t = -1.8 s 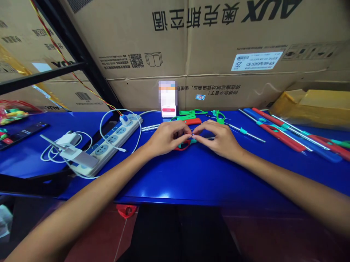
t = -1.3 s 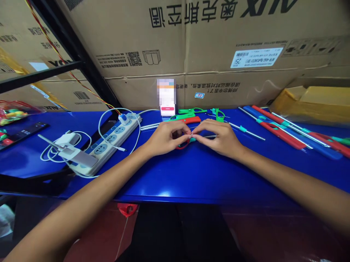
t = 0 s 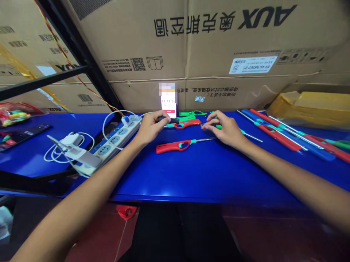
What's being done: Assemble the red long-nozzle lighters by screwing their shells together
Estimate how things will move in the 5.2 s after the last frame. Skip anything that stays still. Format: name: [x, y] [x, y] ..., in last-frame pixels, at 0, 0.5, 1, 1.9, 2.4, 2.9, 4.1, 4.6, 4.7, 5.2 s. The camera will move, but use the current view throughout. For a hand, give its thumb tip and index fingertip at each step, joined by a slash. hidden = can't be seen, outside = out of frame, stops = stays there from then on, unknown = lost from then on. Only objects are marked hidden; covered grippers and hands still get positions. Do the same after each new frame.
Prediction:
black and yellow screwdriver: [171, 120] [172, 124] [173, 124] [175, 126] [175, 126] [175, 125] [174, 134] hidden hidden hidden
red long-nozzle lighter: [177, 146] [177, 146] [177, 146] [177, 146] [177, 146] [177, 146] [177, 146] [181, 142] [183, 141] [185, 142]
left hand: [170, 119]/[168, 123] [175, 123]/[172, 127] [174, 124]/[172, 127] [176, 129]/[177, 125] [178, 125]/[173, 132] [177, 130]/[177, 125] [183, 137]/[177, 139] [186, 145]/[185, 141] [186, 143]/[185, 140] [189, 143]/[185, 142]
right hand: [202, 126]/[206, 123] [200, 130]/[204, 128] [200, 130]/[204, 128] [202, 131]/[203, 128] [204, 131]/[202, 128] [205, 131]/[203, 125] [199, 133]/[194, 134] [192, 141]/[190, 140] stops

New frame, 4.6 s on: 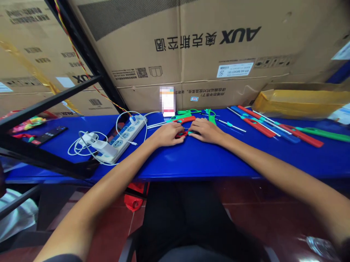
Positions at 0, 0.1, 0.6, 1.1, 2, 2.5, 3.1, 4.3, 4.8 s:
left hand: [185, 137]/[184, 135] [185, 136]/[184, 134] [188, 136]/[184, 136] [188, 136]/[185, 135] [189, 138]/[184, 136] [175, 125]/[175, 127] [181, 132]/[181, 132] [178, 127]/[179, 125] [175, 124]/[174, 123]
right hand: [190, 134]/[189, 134] [190, 134]/[189, 134] [191, 134]/[191, 134] [190, 134]/[190, 135] [202, 125]/[199, 125] [201, 125]/[197, 126] [194, 132]/[192, 133] stops

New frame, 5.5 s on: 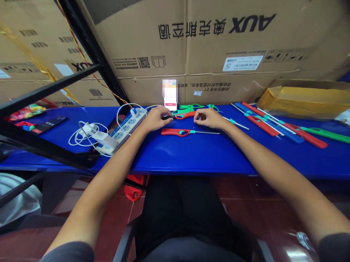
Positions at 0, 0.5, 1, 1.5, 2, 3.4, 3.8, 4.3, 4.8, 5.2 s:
right hand: [194, 124]/[196, 123] [195, 128]/[193, 130] [195, 127]/[194, 130] [195, 129]/[195, 131] [197, 127]/[193, 129] [197, 126]/[195, 127] [196, 125]/[196, 126] [194, 125]/[193, 128] stops

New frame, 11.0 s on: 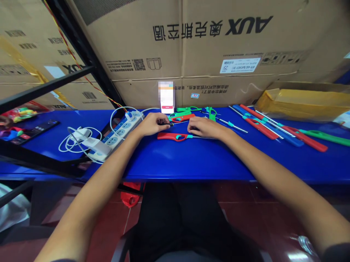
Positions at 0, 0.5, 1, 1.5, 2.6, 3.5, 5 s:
right hand: [189, 131]/[190, 134] [190, 130]/[190, 135] [190, 126]/[189, 127] [191, 133]/[185, 132] [191, 128]/[190, 129] [191, 127]/[189, 127] [188, 122]/[189, 121]

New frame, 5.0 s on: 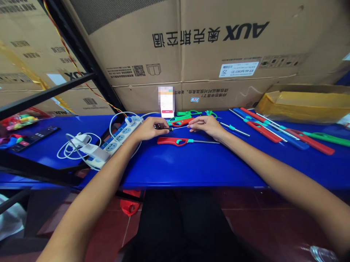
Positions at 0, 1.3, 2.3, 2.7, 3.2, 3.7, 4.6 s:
left hand: [169, 131]/[168, 131] [169, 128]/[169, 131] [170, 132]/[169, 127] [172, 132]/[171, 127] [173, 127]/[174, 127] stops

